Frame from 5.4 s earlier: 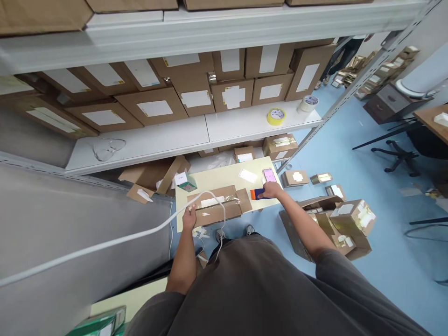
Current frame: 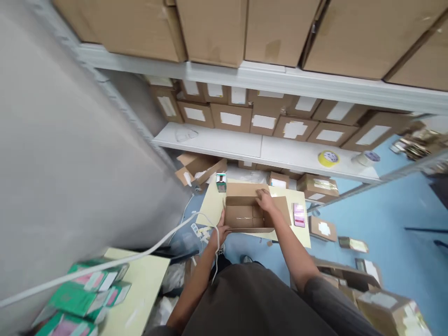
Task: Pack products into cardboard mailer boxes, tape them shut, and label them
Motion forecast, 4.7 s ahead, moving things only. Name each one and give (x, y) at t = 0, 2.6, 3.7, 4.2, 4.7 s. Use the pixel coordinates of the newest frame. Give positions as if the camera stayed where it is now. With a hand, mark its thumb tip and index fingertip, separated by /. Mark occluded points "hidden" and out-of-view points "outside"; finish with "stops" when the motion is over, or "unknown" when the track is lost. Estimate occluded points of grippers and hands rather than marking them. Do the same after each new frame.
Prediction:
brown cardboard mailer box: (251, 210) hidden (252, 214) (247, 204) (243, 204)
bunch of white packing strips: hidden outside (246, 221) (241, 210) (241, 210)
right hand: (257, 199)/(254, 192) outside (256, 216)/(253, 206) (225, 185)/(226, 179) (215, 183)/(213, 181)

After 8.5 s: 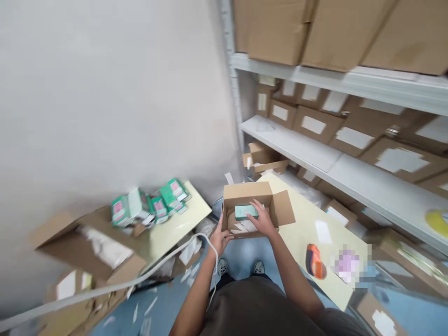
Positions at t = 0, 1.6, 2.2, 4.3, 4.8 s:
brown cardboard mailer box: (251, 209) (111, 317) hidden (285, 201) (287, 195)
small green product box: (246, 212) (113, 312) hidden (289, 198) (289, 198)
bunch of white packing strips: (244, 226) (118, 335) hidden (281, 208) hidden
left hand: (232, 236)/(232, 238) outside unknown
right hand: (248, 215)/(247, 203) (120, 264)/(121, 263) (128, 307)/(121, 296) unknown

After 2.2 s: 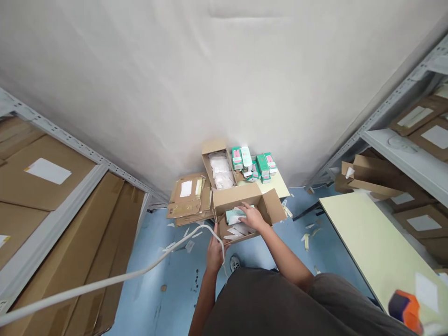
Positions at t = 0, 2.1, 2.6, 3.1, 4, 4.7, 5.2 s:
orange and blue tape dispenser: (406, 310) (406, 310) (406, 310) (406, 310) (400, 291) (424, 228) (422, 231)

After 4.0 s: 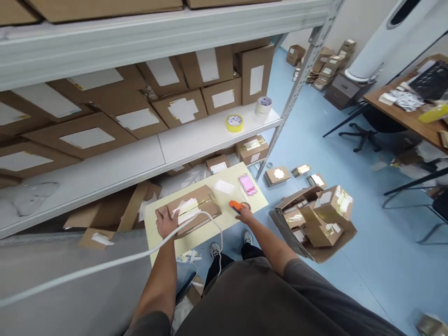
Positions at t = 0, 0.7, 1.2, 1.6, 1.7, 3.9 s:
brown cardboard mailer box: (190, 211) (185, 217) (180, 222) (179, 221) (179, 221) (192, 215)
orange and blue tape dispenser: (238, 206) (172, 211) (171, 212) (174, 211) (172, 212) (181, 215)
left hand: (178, 209)/(165, 206) (177, 213)/(171, 209) (167, 219)/(171, 218) (140, 234)/(132, 235) (140, 233)/(133, 235) (163, 222)/(167, 223)
right hand: (234, 214)/(236, 210) (183, 214)/(190, 209) (178, 209)/(187, 207) (181, 210)/(188, 208) (180, 211)/(186, 209) (184, 216)/(196, 206)

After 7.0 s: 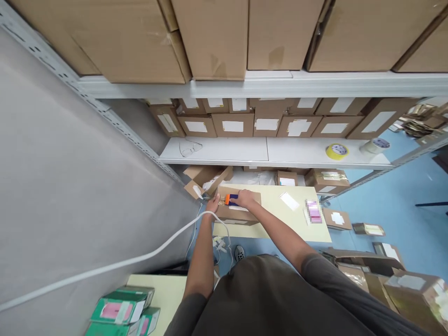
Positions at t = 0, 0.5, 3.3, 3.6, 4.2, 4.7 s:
brown cardboard mailer box: (238, 205) (263, 210) (254, 205) (259, 202) (258, 197) (258, 195)
orange and blue tape dispenser: (232, 200) (258, 207) (289, 223) stops
left hand: (218, 196)/(221, 199) (243, 202)/(243, 202) (241, 198)/(243, 202) (244, 196)/(247, 200) (251, 210)/(249, 207) (252, 208)/(249, 208)
right hand: (230, 200)/(239, 197) (257, 211)/(266, 205) (280, 208)/(278, 208) (271, 203)/(270, 201) (271, 210)/(271, 211) (292, 200)/(297, 202)

